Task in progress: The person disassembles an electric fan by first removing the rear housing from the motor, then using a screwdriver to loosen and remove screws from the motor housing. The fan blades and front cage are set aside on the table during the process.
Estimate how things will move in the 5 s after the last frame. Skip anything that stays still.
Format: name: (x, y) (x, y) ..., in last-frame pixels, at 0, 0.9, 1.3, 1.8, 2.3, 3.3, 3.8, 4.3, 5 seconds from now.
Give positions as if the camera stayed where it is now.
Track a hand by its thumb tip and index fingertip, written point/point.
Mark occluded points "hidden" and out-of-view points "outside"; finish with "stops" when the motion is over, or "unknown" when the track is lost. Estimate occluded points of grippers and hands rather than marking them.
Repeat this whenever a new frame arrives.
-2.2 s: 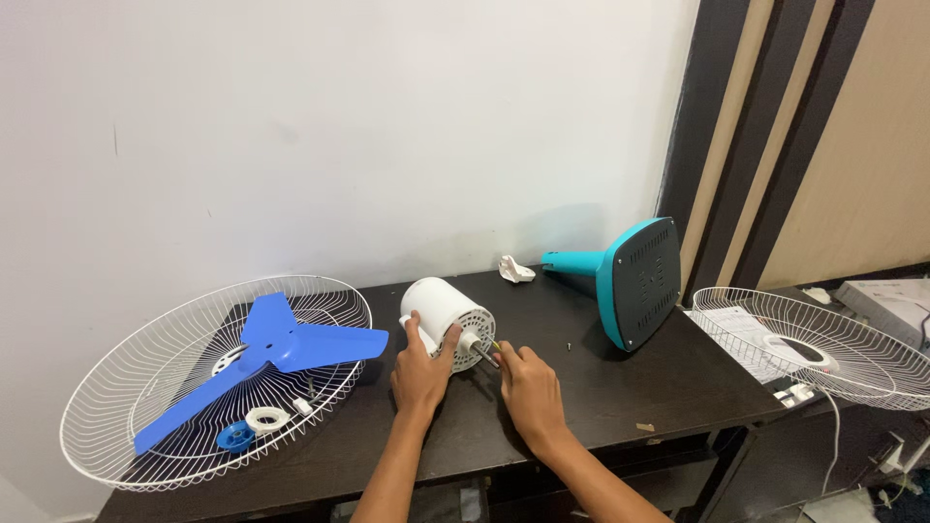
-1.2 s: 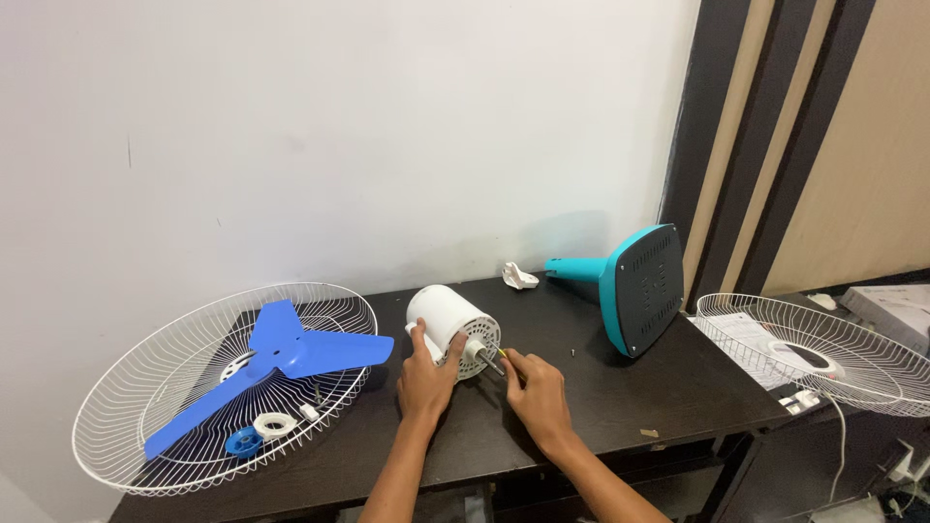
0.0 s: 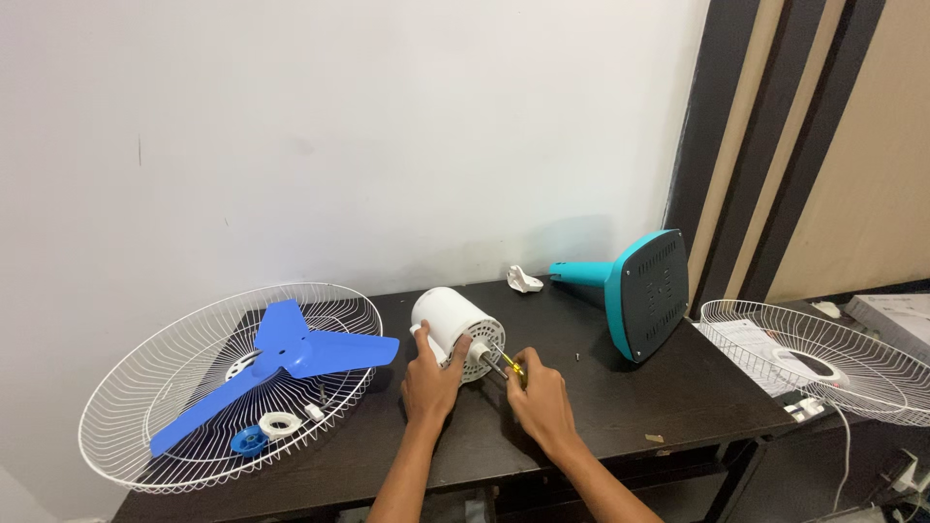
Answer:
right hand: (509, 372)/(514, 373) (514, 373)/(510, 351) (515, 375)/(506, 352) (514, 365)/(514, 365) (513, 367)/(509, 357) (510, 362)/(512, 354) (514, 370)/(506, 356) (515, 365)/(517, 364) (510, 365)/(507, 354)

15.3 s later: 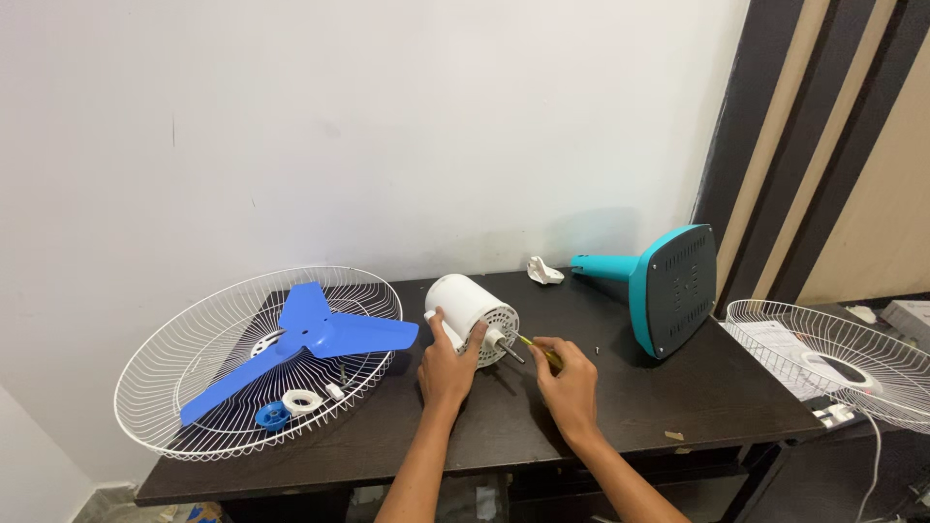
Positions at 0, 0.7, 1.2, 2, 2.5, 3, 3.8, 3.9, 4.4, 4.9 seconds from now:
right hand: (533, 348)/(534, 342) (537, 352)/(538, 340) (536, 348)/(534, 343) (528, 351)/(530, 339) (527, 355)/(527, 334) (527, 351)/(527, 339) (526, 340)/(534, 338) (518, 328)/(520, 329) (505, 332)/(509, 330) (506, 334)/(511, 327)

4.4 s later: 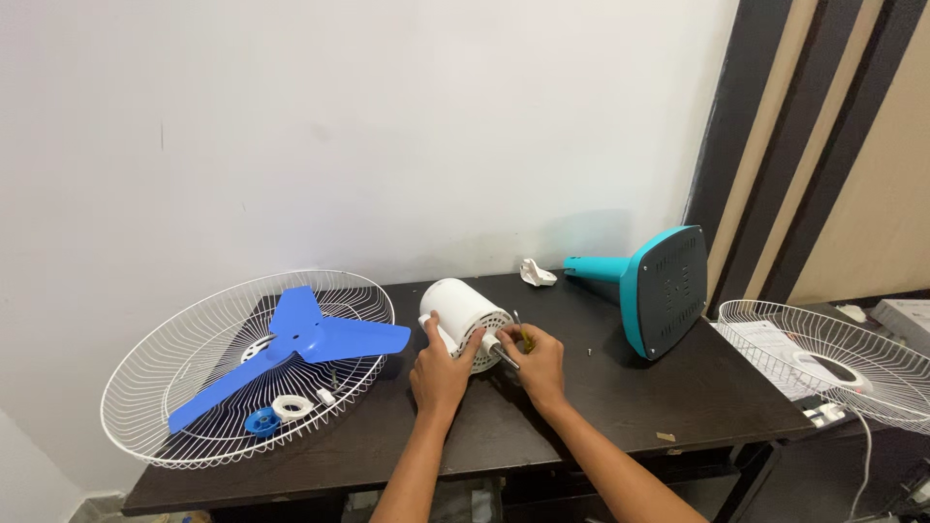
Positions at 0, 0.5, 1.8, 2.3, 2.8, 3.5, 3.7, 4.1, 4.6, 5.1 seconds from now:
right hand: (499, 335)/(503, 333) (500, 337)/(505, 330) (498, 335)/(505, 332) (516, 326)/(523, 326) (511, 340)/(511, 336) (494, 341)/(510, 346) stops

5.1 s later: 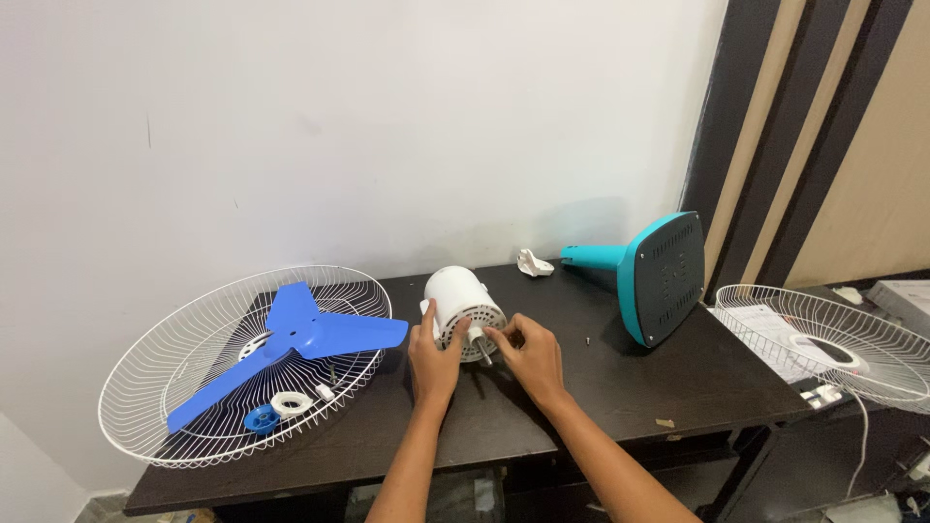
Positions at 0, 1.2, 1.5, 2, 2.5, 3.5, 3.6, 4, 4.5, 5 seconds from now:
right hand: (485, 332)/(504, 341) (506, 345)/(505, 332) (509, 345)/(507, 329) (505, 344)/(504, 323) (511, 343)/(508, 328) (505, 336)/(511, 326) (505, 338)/(511, 326) (510, 340)/(514, 324) (513, 340)/(512, 329) (513, 332)/(517, 331)

